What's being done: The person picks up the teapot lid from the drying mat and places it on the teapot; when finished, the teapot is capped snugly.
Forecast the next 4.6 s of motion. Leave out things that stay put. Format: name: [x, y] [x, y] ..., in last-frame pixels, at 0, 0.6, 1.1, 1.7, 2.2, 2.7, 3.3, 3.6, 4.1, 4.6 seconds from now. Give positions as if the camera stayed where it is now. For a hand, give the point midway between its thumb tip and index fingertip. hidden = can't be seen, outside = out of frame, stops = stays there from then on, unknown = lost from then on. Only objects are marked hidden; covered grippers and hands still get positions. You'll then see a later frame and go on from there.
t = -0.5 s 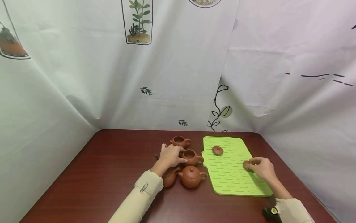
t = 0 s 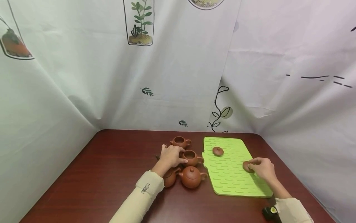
reddish-brown clay teapot lid: [248, 166] [240, 163] [232, 158] [220, 157] [210, 157] [203, 156] [196, 153] [193, 152] [190, 152] [189, 154]
right hand: [250, 166] [241, 163] [232, 158] [220, 156] [210, 157] [203, 156] [196, 153] [192, 152] [189, 153] [188, 154]

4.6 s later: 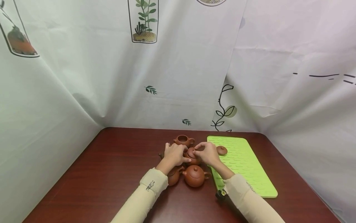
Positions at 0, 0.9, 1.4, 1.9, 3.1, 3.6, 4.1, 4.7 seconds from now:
reddish-brown clay teapot lid: [222, 151] [222, 151] [221, 150] [220, 149] [219, 149] [210, 145] [200, 141] [191, 137]
left hand: [187, 157] [184, 153] [174, 138] [174, 134] [177, 141] stops
right hand: [192, 153] [198, 149] [212, 145] [217, 146] [218, 148] [209, 144] [199, 141] [190, 137]

